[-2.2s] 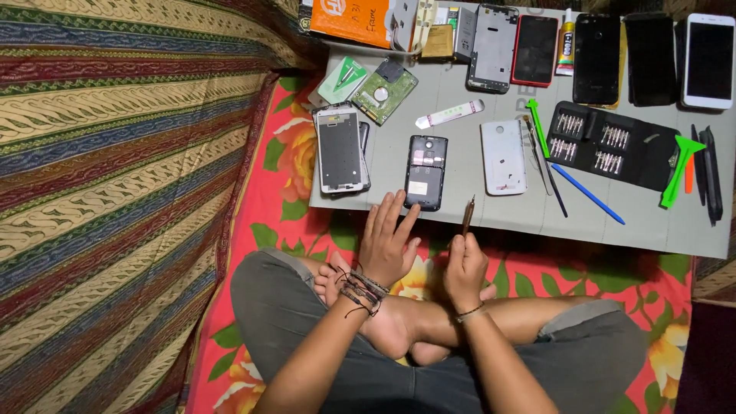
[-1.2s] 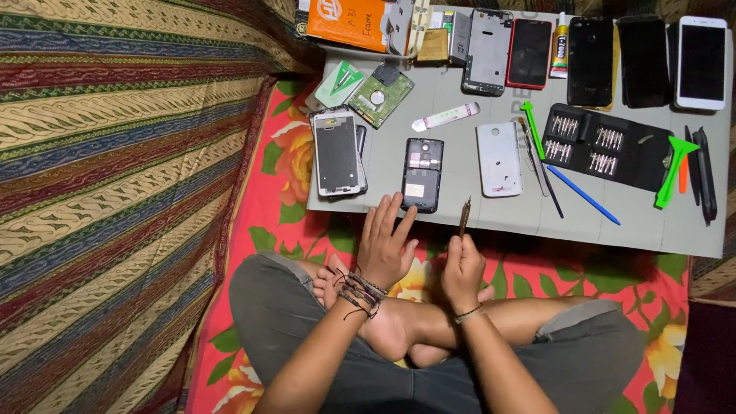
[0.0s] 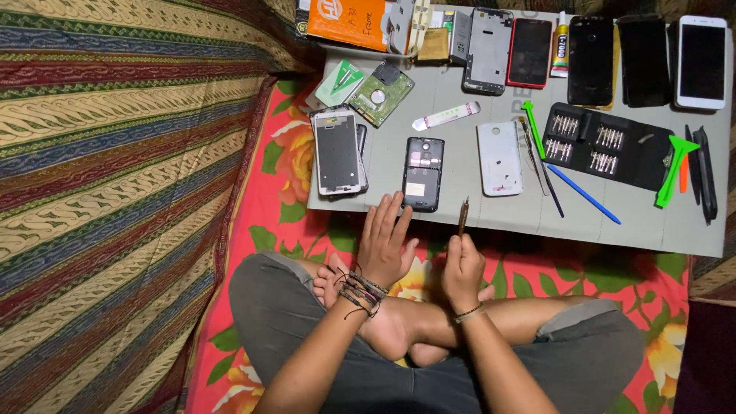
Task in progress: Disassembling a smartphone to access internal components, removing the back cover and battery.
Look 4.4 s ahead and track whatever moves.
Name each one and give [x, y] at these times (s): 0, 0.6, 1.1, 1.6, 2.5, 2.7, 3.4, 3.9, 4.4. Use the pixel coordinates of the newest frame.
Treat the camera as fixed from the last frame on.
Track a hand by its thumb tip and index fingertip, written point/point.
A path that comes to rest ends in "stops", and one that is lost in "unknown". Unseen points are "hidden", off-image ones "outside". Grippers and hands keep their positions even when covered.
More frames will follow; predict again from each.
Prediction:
copper and gold precision screwdriver: [463, 217] [462, 218] [455, 220] [458, 220] [461, 219] [463, 220] [524, 219] stops
right hand: [455, 238]/[455, 260] [455, 237]/[455, 262] [450, 238]/[452, 263] [453, 238]/[453, 263] [456, 237]/[454, 264] [458, 236]/[457, 265] [518, 232]/[526, 217] [520, 228]/[528, 216] [523, 224]/[531, 219]

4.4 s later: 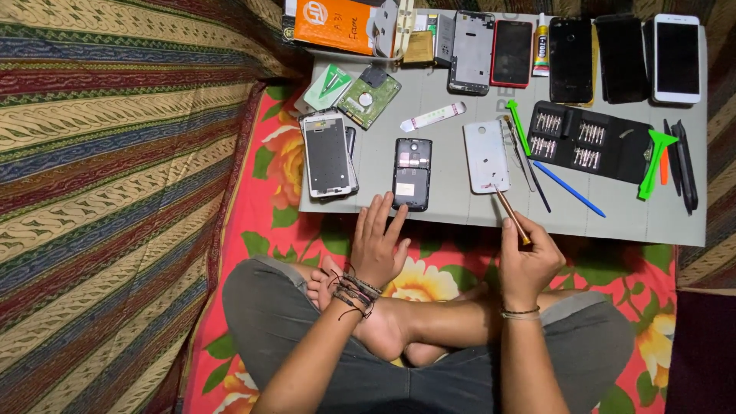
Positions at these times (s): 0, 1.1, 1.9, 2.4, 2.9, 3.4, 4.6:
copper and gold precision screwdriver: [512, 215] [511, 213] [509, 212] [515, 213] [498, 226] [462, 249] [461, 264]
left hand: [407, 237]/[407, 205] [408, 238]/[407, 206] [408, 237]/[406, 205] [408, 237]/[406, 205] [414, 236]/[402, 201] [405, 231]/[417, 219] [411, 245]/[420, 236]
right hand: [509, 219]/[516, 214] [509, 216]/[515, 213] [506, 216]/[513, 213] [512, 217]/[517, 213] [495, 229]/[500, 224] [464, 259]/[464, 250] [462, 274]/[464, 263]

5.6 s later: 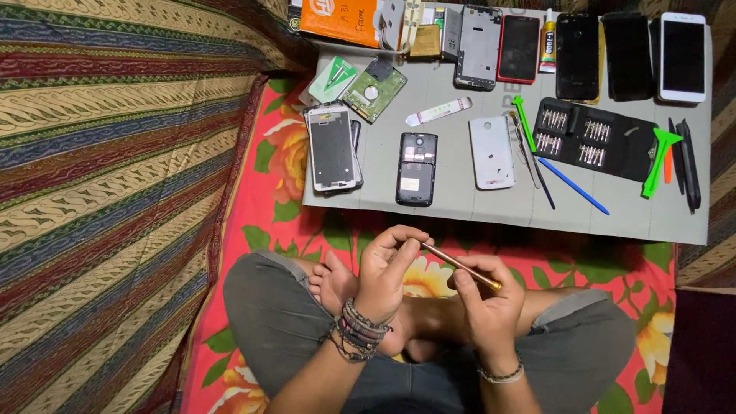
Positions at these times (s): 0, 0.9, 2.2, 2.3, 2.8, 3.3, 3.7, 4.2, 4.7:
copper and gold precision screwdriver: [461, 266] [460, 263] [464, 254] [464, 254] [473, 242] [477, 177] [472, 162] [435, 151] [424, 151]
left hand: [415, 245]/[423, 238] [420, 249]/[428, 237] [425, 237]/[432, 231] [425, 237]/[432, 231] [427, 240]/[425, 219] [424, 209]/[418, 181] [423, 205]/[420, 182] [419, 202]/[419, 186] [407, 202]/[414, 192]
right hand: [459, 275]/[462, 263] [463, 272]/[460, 263] [453, 256]/[455, 241] [453, 255]/[454, 241] [471, 242]/[468, 230] [463, 169]/[481, 166] [468, 157]/[477, 157] [426, 153]/[438, 144] [417, 153]/[427, 142]

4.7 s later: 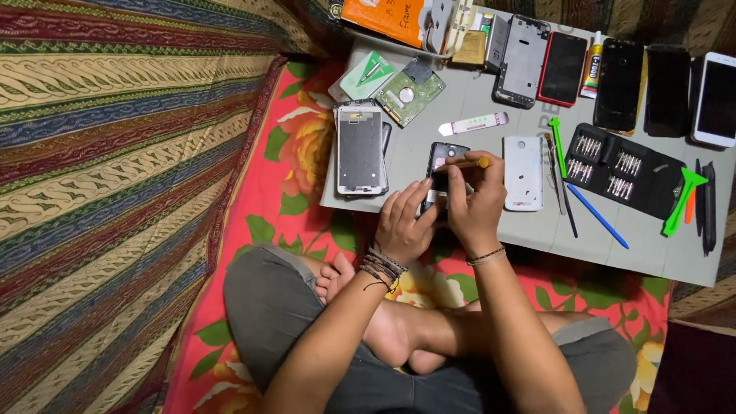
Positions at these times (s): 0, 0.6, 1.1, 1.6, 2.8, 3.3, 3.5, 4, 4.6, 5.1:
copper and gold precision screwdriver: [461, 164] [451, 157] hidden hidden hidden hidden [518, 177] [536, 234] [566, 218] [573, 219]
left hand: [428, 212]/[437, 202] [432, 212]/[436, 205] [437, 215]/[440, 199] [422, 223]/[427, 207] [427, 223]/[427, 206] [426, 223]/[429, 205] [425, 222]/[427, 205] [429, 224]/[430, 204] [517, 210]/[514, 203] [548, 200]/[543, 197]
right hand: [454, 165]/[467, 155] [446, 163]/[452, 127] [444, 156]/[452, 149] [439, 159]/[452, 151] [438, 154]/[445, 150] [445, 157]/[475, 156] [520, 173]/[520, 188] [547, 245]/[537, 254] [573, 223]/[575, 222] [579, 223]/[581, 223]

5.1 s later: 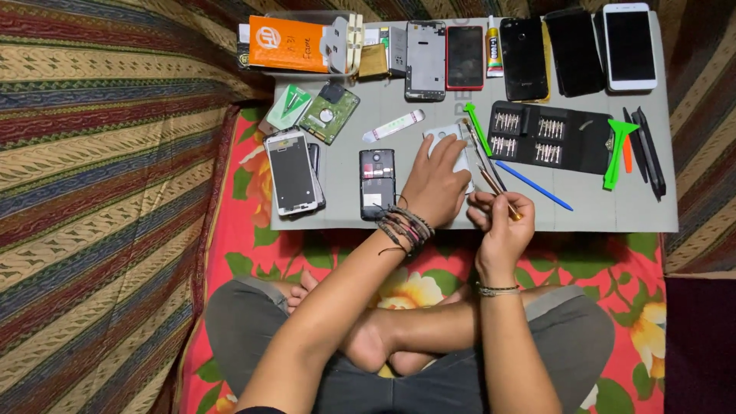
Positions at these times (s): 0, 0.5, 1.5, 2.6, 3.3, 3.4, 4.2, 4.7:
copper and gold precision screwdriver: [499, 193] [498, 194] [397, 276] [402, 289] [399, 289] [401, 288] [396, 288] [394, 286]
left hand: [467, 181]/[462, 178] [467, 170]/[465, 169] [335, 255]/[325, 225] [348, 282]/[328, 253] [350, 286]/[350, 271] [349, 288]/[351, 274] [350, 280]/[360, 270] [352, 277]/[361, 266]
right hand: [505, 196]/[509, 195] [505, 198]/[508, 197] [399, 286]/[410, 275] [407, 296]/[406, 288] [408, 292]/[403, 290] [409, 292]/[404, 290] [405, 292]/[397, 288] [402, 288]/[394, 285]

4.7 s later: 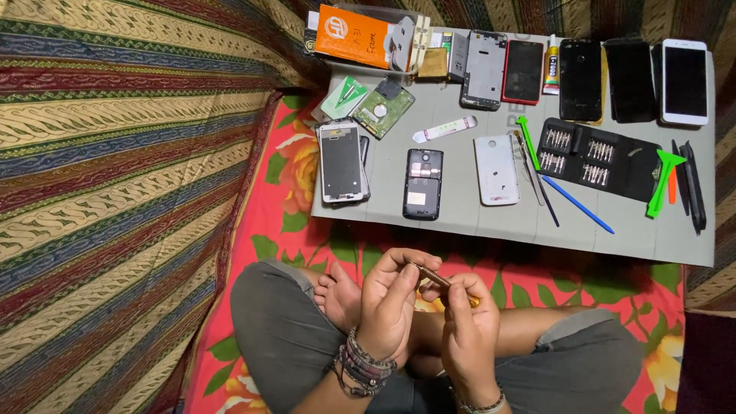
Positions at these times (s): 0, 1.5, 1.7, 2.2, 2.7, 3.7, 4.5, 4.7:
left hand: [414, 269]/[424, 260] [403, 269]/[405, 252] [399, 268]/[405, 257] [400, 268]/[409, 260] [403, 269]/[413, 262] stops

